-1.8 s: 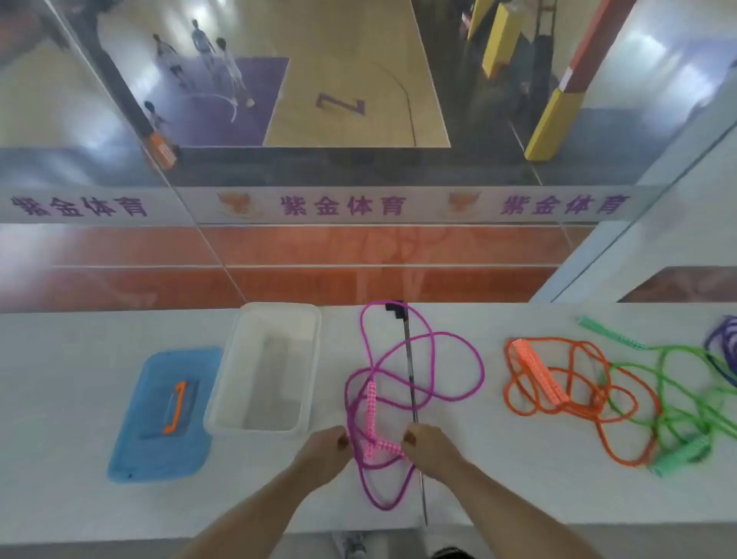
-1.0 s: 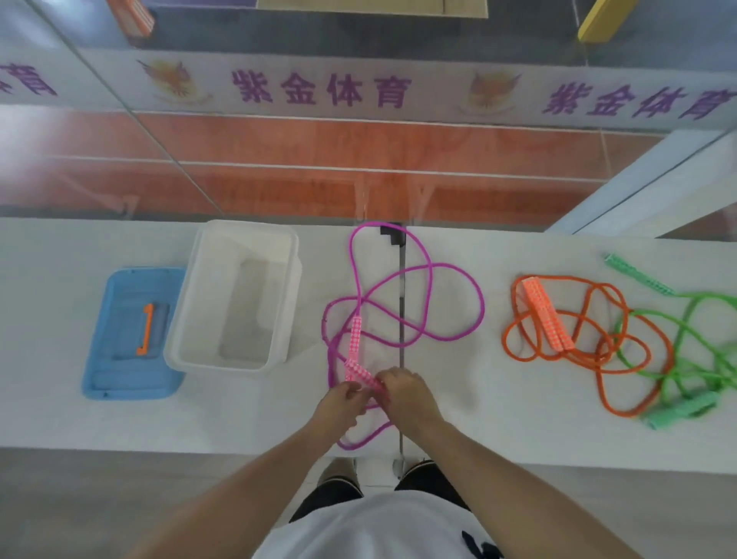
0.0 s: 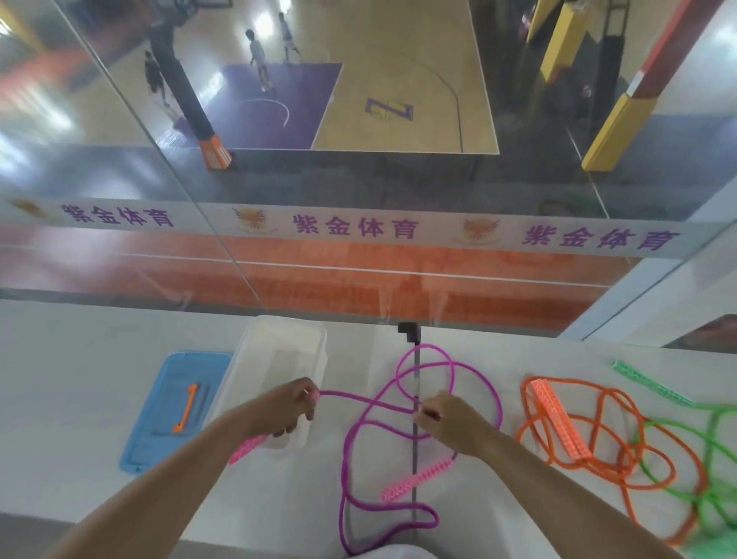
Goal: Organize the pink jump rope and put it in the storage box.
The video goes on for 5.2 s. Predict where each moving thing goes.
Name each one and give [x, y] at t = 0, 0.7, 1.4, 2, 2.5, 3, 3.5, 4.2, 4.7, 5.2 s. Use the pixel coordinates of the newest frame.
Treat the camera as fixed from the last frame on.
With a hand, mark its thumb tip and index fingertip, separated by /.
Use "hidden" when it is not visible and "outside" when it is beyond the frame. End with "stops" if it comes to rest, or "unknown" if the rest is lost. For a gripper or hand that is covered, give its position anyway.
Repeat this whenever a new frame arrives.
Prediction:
pink jump rope: [386, 432] [393, 408] [388, 431] [390, 433] [394, 440] [395, 444] [393, 439] [390, 414] [375, 420] [378, 420]
left hand: [315, 398]/[321, 401] [350, 402]/[362, 399] [371, 402]/[376, 411] [355, 407]/[368, 411] [363, 412]/[377, 420] [368, 423]/[383, 443] [373, 423]/[369, 443] [368, 407]/[383, 427] [358, 399]/[372, 410] [359, 392]/[371, 403]
right hand: [417, 415]/[434, 432] [404, 394]/[391, 390] [388, 416]/[387, 421] [388, 430]/[377, 432] [392, 457]/[390, 474] [397, 440]/[403, 457] [403, 425]/[413, 444] [384, 419]/[383, 436] [394, 440]/[393, 453] [390, 437]/[393, 459]

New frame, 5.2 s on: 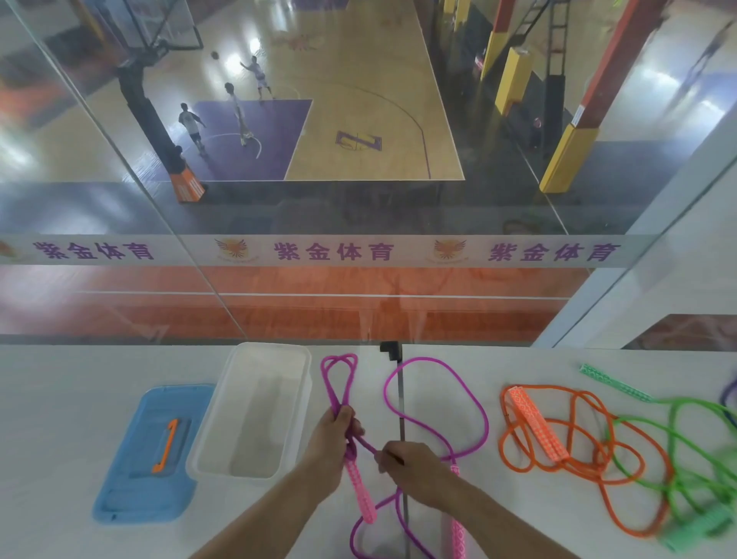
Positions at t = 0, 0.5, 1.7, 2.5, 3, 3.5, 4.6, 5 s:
pink jump rope: [366, 436] [378, 427] [374, 418] [351, 418] [373, 440] [302, 410] [320, 420] [372, 433]
left hand: [346, 410]/[359, 419] [367, 425]/[380, 453] [366, 414]/[377, 427] [336, 409]/[339, 414] [381, 448]/[381, 461] [287, 400]/[291, 403] [315, 401]/[321, 403] [368, 431]/[381, 455]
right hand: [379, 451]/[383, 473] [377, 434]/[380, 451] [372, 425]/[370, 445] [380, 444]/[390, 457] [378, 437]/[390, 443] [442, 414]/[445, 432] [385, 463]/[390, 483] [375, 436]/[379, 450]

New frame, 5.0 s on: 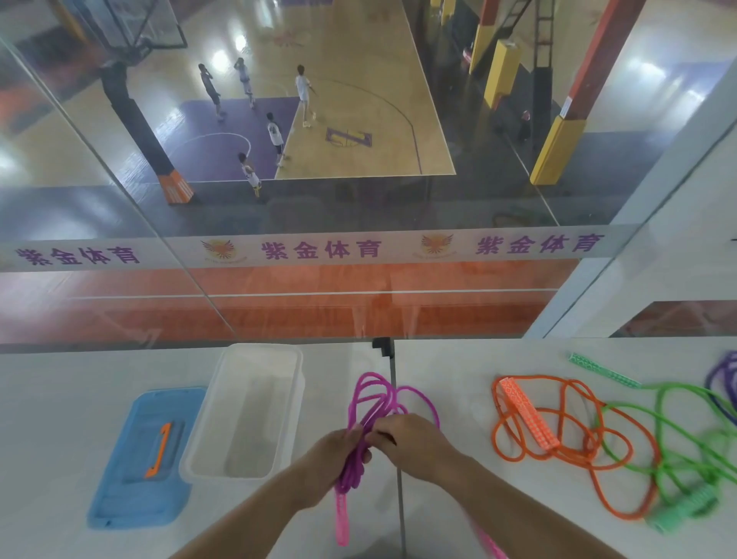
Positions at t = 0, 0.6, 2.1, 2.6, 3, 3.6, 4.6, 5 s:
pink jump rope: [364, 429] [321, 418] [348, 413] [339, 413] [366, 426] [340, 409] [346, 368] [421, 448]
left hand: [360, 428]/[374, 451] [321, 421]/[320, 430] [351, 410]/[358, 427] [344, 409]/[352, 417] [369, 431]/[378, 446] [346, 412]/[349, 419] [335, 382]/[331, 389] [390, 456]/[384, 450]
right hand: [366, 432]/[371, 446] [405, 432]/[416, 445] [386, 416]/[378, 427] [378, 450]/[371, 468] [374, 433]/[383, 451] [402, 429]/[406, 444] [395, 431]/[400, 443] [402, 397]/[407, 407]

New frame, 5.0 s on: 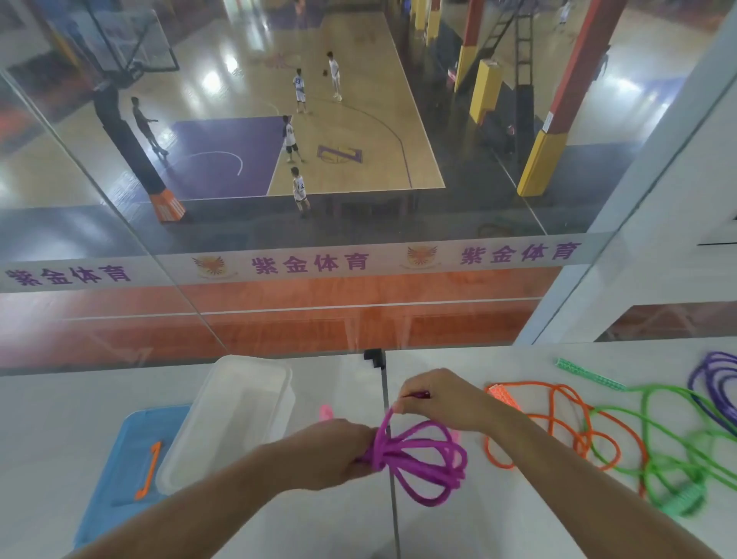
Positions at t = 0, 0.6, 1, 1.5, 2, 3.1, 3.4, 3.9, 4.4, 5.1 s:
pink jump rope: [409, 454] [384, 405] [420, 435] [370, 404] [386, 412] [402, 403] [402, 404] [384, 396] [396, 406] [402, 419]
left hand: [379, 464]/[373, 458] [359, 417]/[355, 426] [395, 461]/[388, 463] [364, 395]/[366, 416] [386, 430]/[396, 423] [361, 414]/[368, 417] [384, 429]/[387, 427] [371, 422]/[372, 418] [394, 444]/[394, 436] [422, 474]/[413, 452]
right hand: [389, 403]/[395, 414] [395, 427]/[397, 424] [403, 405]/[402, 407] [386, 424]/[389, 439] [380, 424]/[381, 418] [399, 429]/[398, 420] [411, 427]/[403, 419] [414, 408]/[416, 418] [411, 392]/[397, 403] [417, 409]/[396, 421]

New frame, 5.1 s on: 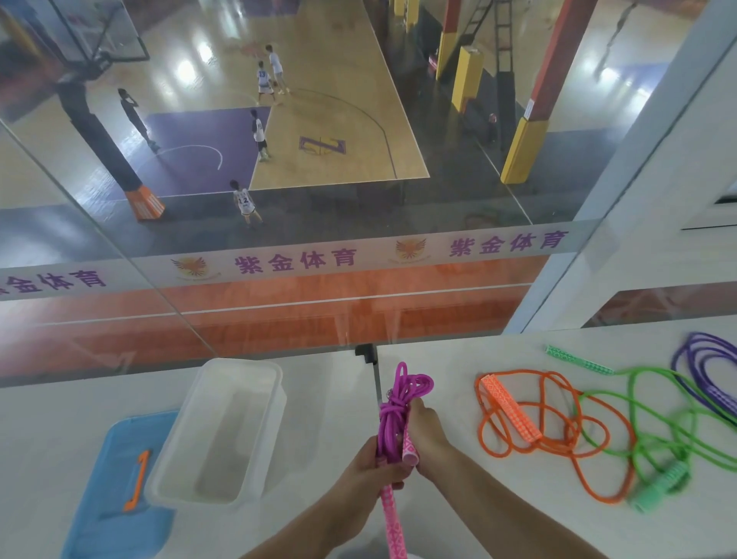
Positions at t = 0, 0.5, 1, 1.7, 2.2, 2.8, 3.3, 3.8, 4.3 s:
pink jump rope: [396, 417] [391, 417] [388, 416] [394, 424] [397, 419] [387, 415] [386, 421] [377, 416] [371, 407]
left hand: [419, 473]/[409, 450] [392, 437]/[391, 428] [382, 429]/[391, 430] [403, 452]/[401, 443] [397, 459]/[404, 457] [382, 441]/[381, 442] [384, 445]/[396, 451] [374, 427]/[387, 437] [369, 424]/[382, 428]
right hand: [411, 405]/[390, 418] [397, 408]/[377, 416] [388, 412]/[388, 405] [398, 416]/[397, 423] [399, 406]/[403, 408] [383, 426]/[392, 407] [369, 424]/[383, 389] [377, 434]/[390, 389] [371, 437]/[382, 383]

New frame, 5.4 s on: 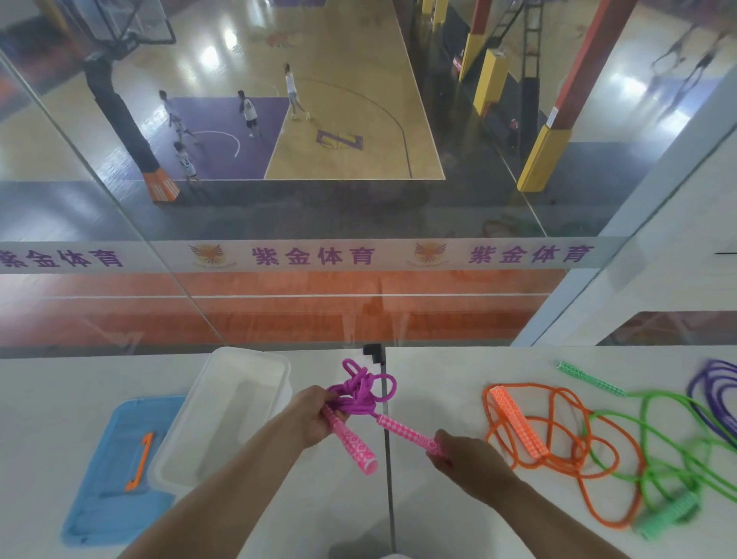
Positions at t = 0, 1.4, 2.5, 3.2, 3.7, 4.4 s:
pink jump rope: [362, 401] [398, 404] [333, 462] [206, 410] [202, 378] [206, 413]
left hand: [339, 400]/[351, 396] [303, 391]/[308, 398] [308, 424]/[311, 434] [177, 386]/[176, 386] [170, 385]/[157, 370] [192, 415]/[182, 411]
right hand: [429, 449]/[437, 448] [456, 452]/[469, 459] [386, 496]/[386, 491] [266, 451]/[275, 454] [246, 427]/[251, 415] [215, 412]/[211, 409]

